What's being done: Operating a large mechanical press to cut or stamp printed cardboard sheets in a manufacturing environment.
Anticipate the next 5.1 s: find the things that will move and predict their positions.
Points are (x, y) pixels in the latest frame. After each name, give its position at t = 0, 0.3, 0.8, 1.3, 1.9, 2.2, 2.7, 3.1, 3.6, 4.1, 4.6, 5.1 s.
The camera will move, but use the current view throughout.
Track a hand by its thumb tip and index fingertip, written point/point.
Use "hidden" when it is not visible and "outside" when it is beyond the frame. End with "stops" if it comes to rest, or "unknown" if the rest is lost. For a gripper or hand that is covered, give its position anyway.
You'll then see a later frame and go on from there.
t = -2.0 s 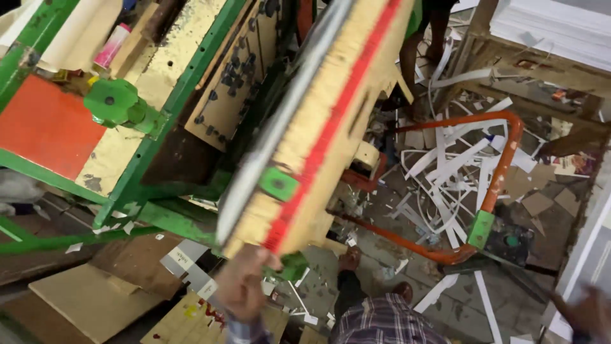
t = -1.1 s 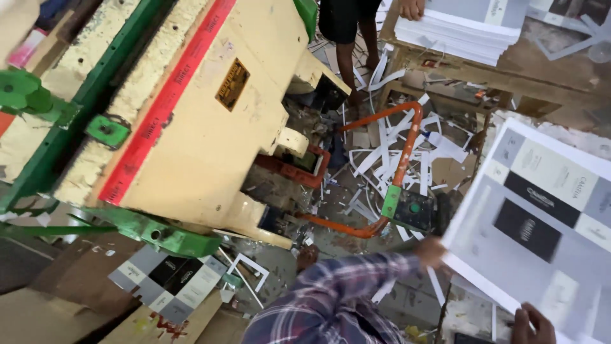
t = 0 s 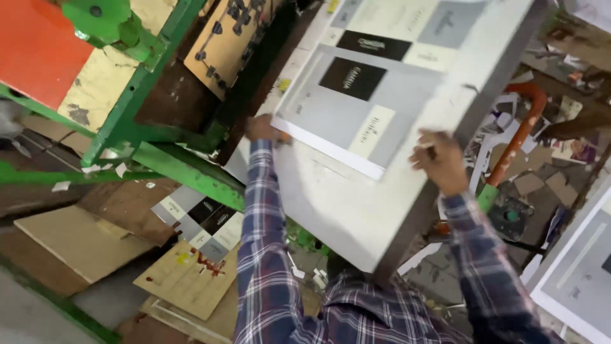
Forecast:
printed cardboard sheet: (382, 72) (320, 39) (320, 39) (320, 39) (320, 39) (320, 39) hidden hidden hidden hidden hidden hidden
printed cardboard sheet: (582, 272) (582, 272) outside outside (470, 108) (405, 88) (318, 60) (318, 60) (318, 60) (318, 60) (318, 60) hidden
printed cardboard sheet: hidden hidden hidden hidden (599, 278) (599, 278) (599, 278) (610, 258) outside outside (412, 79) (325, 23)
left hand: (275, 131)/(270, 114) (264, 210)/(281, 207) (442, 239)/(444, 239) (512, 257)/(520, 268) (338, 128)/(339, 111) (309, 136)/(304, 116) (280, 197)/(288, 188) (423, 217)/(424, 216) (544, 313)/(532, 311) (435, 213)/(438, 191) (307, 138)/(304, 114) (277, 190)/(287, 185)
right hand: (423, 152)/(427, 130) (538, 280)/(580, 279) (522, 312)/(532, 307) (570, 339)/(583, 339) (514, 202)/(551, 174) (438, 161)/(461, 139) (524, 262)/(547, 258) (526, 313)/(546, 311) (568, 318)/(571, 314) (543, 302)/(574, 293) (431, 165)/(448, 143) (529, 252)/(552, 246)

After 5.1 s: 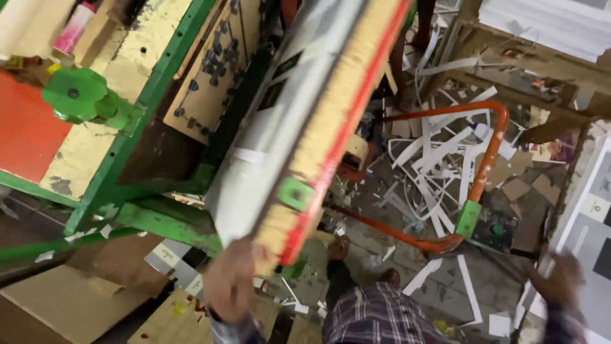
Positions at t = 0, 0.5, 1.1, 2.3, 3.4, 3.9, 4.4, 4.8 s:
printed cardboard sheet: (587, 244) outside (577, 232) (304, 116) (304, 116) (304, 116) hidden hidden
printed cardboard sheet: hidden hidden (610, 270) (610, 270) outside outside (418, 123) (305, 105)
left hand: (249, 253)/(258, 246) (440, 260)/(452, 271) (463, 234)/(465, 221) (251, 192)/(253, 181) (520, 312)/(515, 315) (556, 310)/(547, 313) (319, 154)/(329, 139) (221, 154)/(223, 147)
right hand: (521, 268)/(542, 260) (529, 322)/(536, 315) outside/(546, 342) (495, 222)/(490, 209) (530, 303)/(541, 304) (549, 305)/(549, 293) (508, 149)/(529, 135) (361, 132)/(368, 131)

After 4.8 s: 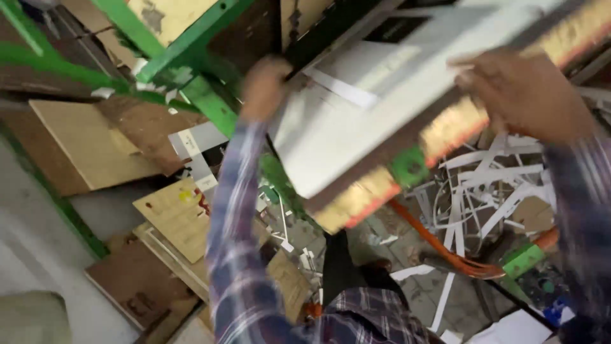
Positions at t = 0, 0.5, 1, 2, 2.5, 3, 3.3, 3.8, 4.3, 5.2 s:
printed cardboard sheet: (382, 53) hidden hidden outside hidden hidden hidden hidden hidden hidden
printed cardboard sheet: outside outside outside outside outside outside outside outside (432, 102) hidden
left hand: (276, 84)/(280, 77) (331, 248)/(331, 249) (513, 335)/(511, 339) outside/(580, 340) (537, 330)/(533, 326) (508, 314)/(507, 314) (541, 339)/(541, 334) (532, 288)/(546, 256) (314, 113)/(307, 107) (474, 250)/(472, 244)
right hand: (464, 102)/(467, 104) (535, 295)/(571, 307) (545, 340)/outside outside outside (545, 318)/(563, 321) (549, 328)/(552, 329) outside/(596, 342) (463, 165)/(485, 146) (536, 320)/(552, 320)

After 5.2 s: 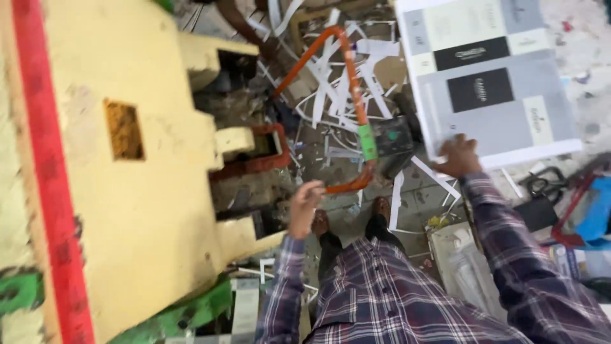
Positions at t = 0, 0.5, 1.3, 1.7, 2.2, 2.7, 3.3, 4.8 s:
printed cardboard sheet: (482, 81) (503, 74) (213, 141) (177, 152) hidden hidden hidden hidden
printed cardboard sheet: hidden hidden (410, 134) (410, 134) (410, 134) (500, 84) (407, 128) hidden
printed cardboard sheet: hidden hidden hidden hidden hidden hidden (501, 78) (494, 88)
left hand: (317, 190)/(320, 183) (454, 162)/(457, 156) (177, 215)/(160, 205) (167, 227)/(152, 225) (232, 252)/(233, 239) (443, 181)/(443, 174) (340, 200)/(337, 179) (334, 184)/(341, 179)
right hand: (433, 164)/(442, 153) (463, 150)/(467, 142) (314, 134)/(310, 102) (268, 148)/(257, 137) (445, 174)/(463, 156) (453, 170)/(459, 162) (469, 193)/(477, 170) (451, 173)/(456, 160)

